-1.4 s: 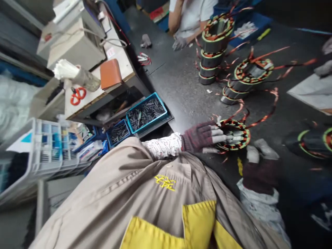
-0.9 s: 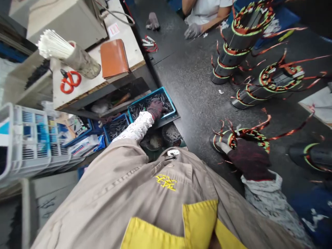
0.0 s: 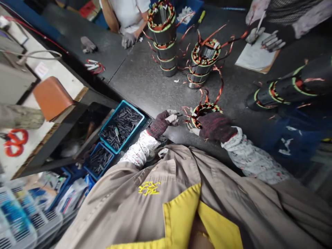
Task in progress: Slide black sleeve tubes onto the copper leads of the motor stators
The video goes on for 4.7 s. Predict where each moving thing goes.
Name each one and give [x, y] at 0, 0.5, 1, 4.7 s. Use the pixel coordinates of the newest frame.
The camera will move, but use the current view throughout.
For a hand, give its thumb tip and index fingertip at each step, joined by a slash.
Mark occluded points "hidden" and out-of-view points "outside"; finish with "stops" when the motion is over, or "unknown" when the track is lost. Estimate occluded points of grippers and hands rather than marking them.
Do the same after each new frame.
black sleeve tube: [179, 115] [181, 114] [187, 116] hidden
left hand: [180, 116]/[175, 115] [183, 116]/[178, 115] [186, 115]/[183, 114] [194, 119]/[193, 110]
right hand: [191, 130]/[199, 123] [190, 130]/[197, 123] [190, 130]/[198, 123] [199, 112]/[195, 109]

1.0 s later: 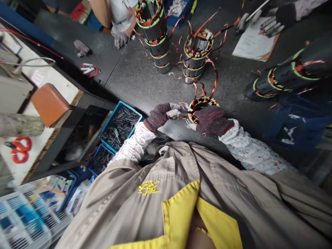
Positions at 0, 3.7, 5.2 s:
left hand: [183, 111]/[179, 110] [190, 114]/[190, 105] [191, 102]/[184, 82]
right hand: [188, 126]/[196, 118] [195, 107]/[192, 104] [211, 117]/[205, 115]

